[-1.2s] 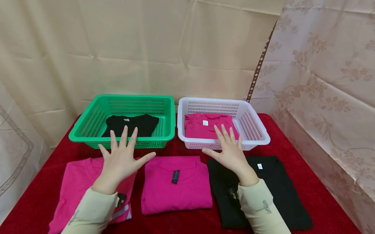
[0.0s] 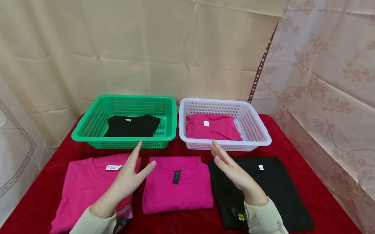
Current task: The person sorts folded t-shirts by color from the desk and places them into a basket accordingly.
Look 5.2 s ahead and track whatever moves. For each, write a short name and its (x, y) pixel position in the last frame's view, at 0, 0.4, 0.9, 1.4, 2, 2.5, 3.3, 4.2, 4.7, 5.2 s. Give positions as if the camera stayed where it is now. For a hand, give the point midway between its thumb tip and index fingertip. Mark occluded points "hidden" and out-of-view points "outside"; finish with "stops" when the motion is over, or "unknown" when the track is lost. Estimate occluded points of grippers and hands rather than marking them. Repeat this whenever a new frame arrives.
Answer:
magenta t-shirt with black tag: (178, 185) (178, 185) (178, 185) (178, 185) (178, 185) (178, 185) (177, 185) (177, 185) (177, 183) (180, 177)
left hand: (148, 150) (151, 157) (154, 164) (153, 166) (156, 169) (156, 170) (159, 173) (160, 177) (159, 174) (160, 166)
right hand: (213, 149) (212, 153) (210, 158) (210, 159) (207, 162) (206, 164) (201, 169) (199, 173) (200, 170) (205, 163)

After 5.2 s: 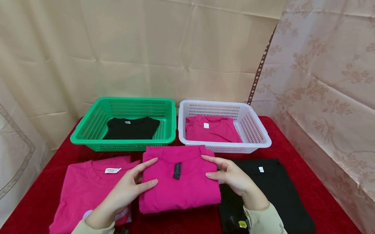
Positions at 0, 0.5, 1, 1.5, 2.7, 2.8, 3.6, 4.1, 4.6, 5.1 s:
magenta t-shirt with black tag: (179, 179) (185, 169) (192, 155) (201, 144) (206, 130) (208, 127) (213, 119) (214, 121) (214, 124) (212, 130)
left hand: (160, 169) (160, 157) (166, 150) (174, 143) (182, 127) (183, 125) (192, 118) (194, 119) stops
right hand: (204, 165) (210, 157) (217, 144) (224, 134) (230, 120) (231, 118) (236, 113) (235, 117) (235, 119) (237, 120)

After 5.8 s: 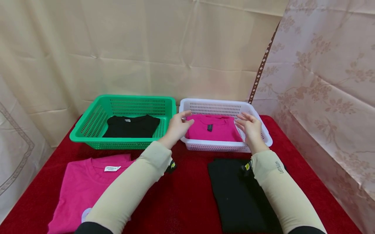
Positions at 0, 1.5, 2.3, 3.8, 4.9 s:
left hand: (194, 116) (163, 133) (128, 154) (73, 170) (76, 176)
right hand: (241, 115) (213, 130) (190, 146) (144, 171) (128, 181)

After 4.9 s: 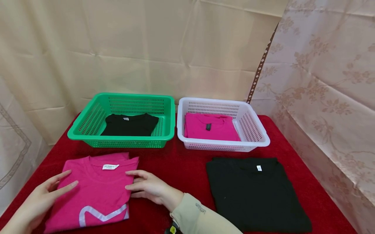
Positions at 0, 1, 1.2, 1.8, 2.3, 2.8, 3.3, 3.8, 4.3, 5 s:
pink t-shirt with pale print: (92, 192) (93, 192) (93, 192) (93, 189) (96, 187) (113, 189) (114, 189) (122, 183) (137, 167) (168, 140)
left hand: (73, 174) (85, 176) (86, 177) (81, 173) (83, 170) (98, 174) (101, 176) (107, 170) (119, 148) (148, 124)
right hand: (127, 179) (120, 181) (121, 181) (122, 180) (125, 177) (136, 172) (137, 173) (148, 168) (167, 151) (193, 129)

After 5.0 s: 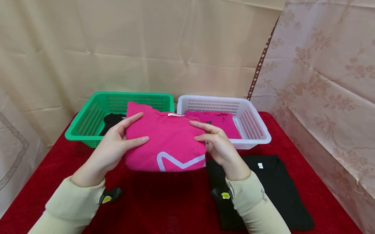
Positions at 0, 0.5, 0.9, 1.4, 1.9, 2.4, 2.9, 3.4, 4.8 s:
pink t-shirt with pale print: (166, 140) (179, 134) (185, 130) (193, 121) (204, 112) (211, 109) (213, 114) (213, 117) (214, 123)
left hand: (146, 123) (162, 122) (168, 121) (174, 113) (183, 101) (192, 101) (195, 107) (193, 111) (193, 116)
right hand: (193, 127) (203, 123) (209, 118) (219, 111) (229, 102) (234, 100) (234, 105) (233, 108) (255, 116)

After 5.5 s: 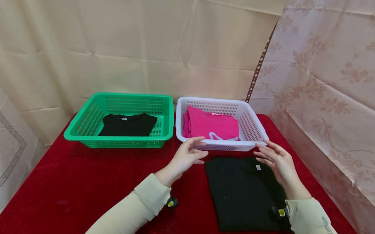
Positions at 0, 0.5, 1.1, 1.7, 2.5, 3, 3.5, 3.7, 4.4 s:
left hand: (207, 145) (215, 165) (219, 180) (220, 185) (222, 188) (230, 198) (233, 192) (233, 188) (230, 190)
right hand: (263, 143) (273, 155) (288, 164) (287, 170) unknown

